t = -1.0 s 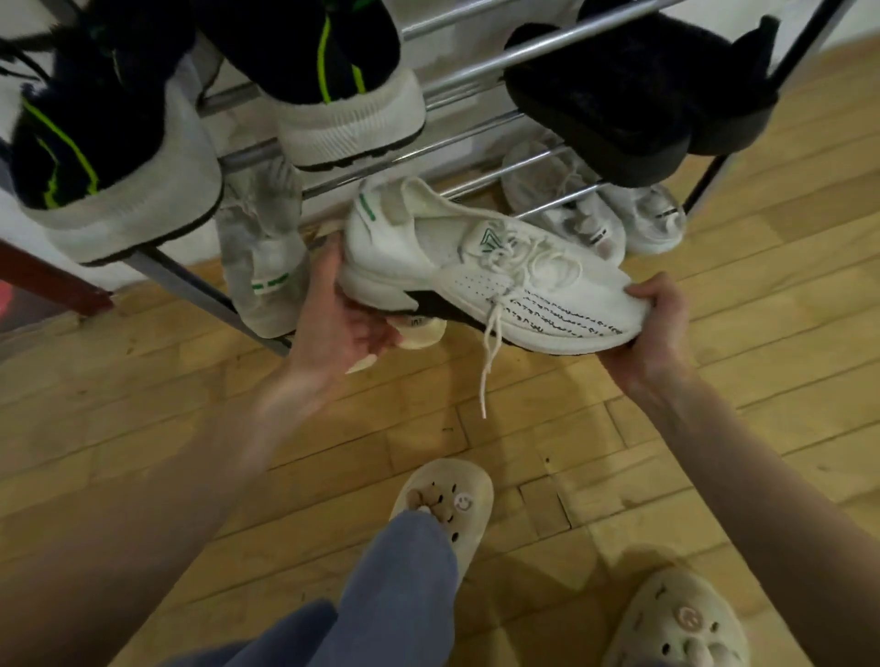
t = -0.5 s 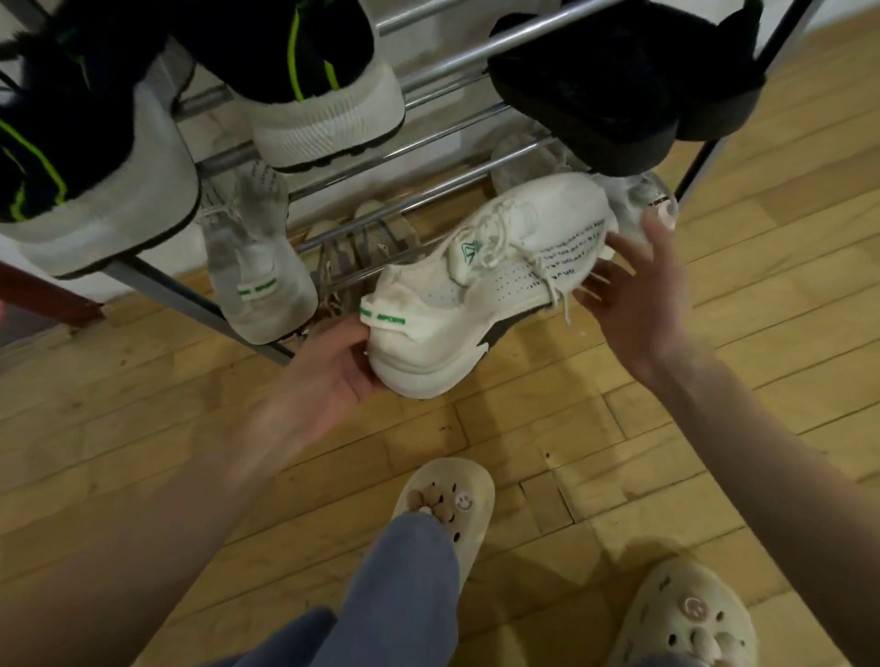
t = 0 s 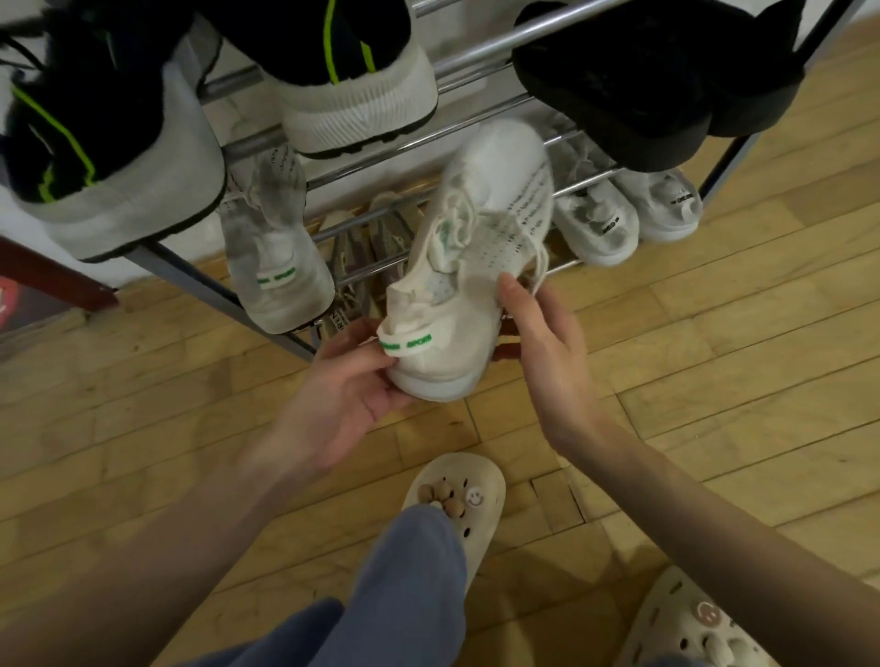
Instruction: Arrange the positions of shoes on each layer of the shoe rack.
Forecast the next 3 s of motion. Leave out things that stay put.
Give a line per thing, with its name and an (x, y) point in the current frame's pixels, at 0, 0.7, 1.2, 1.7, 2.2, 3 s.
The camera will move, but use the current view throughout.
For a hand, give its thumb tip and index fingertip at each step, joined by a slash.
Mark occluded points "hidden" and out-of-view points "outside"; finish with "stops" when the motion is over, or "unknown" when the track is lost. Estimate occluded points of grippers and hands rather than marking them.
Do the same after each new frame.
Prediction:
white sneaker with green heel tab: (467, 261) (442, 234) (363, 216) (323, 189) (332, 198) (218, 255)
white sneaker with green heel tab: (272, 245) (272, 245) (267, 252) (266, 257) (268, 250) (137, 318)
black sneaker with neon green stripes: (113, 131) (113, 131) (113, 131) (113, 131) (113, 131) (79, 79)
black sneaker with neon green stripes: (337, 58) (337, 58) (337, 58) (337, 58) (337, 58) outside
left hand: (420, 353)/(420, 310) (430, 319)/(433, 315) (275, 306)/(297, 332) (278, 307)/(303, 328) (279, 291)/(312, 320) outside/(119, 186)
right hand: (498, 284)/(487, 268) (450, 291)/(473, 248) (398, 235)/(401, 204) (348, 248)/(377, 184) (356, 273)/(367, 213) (302, 5)/(436, 29)

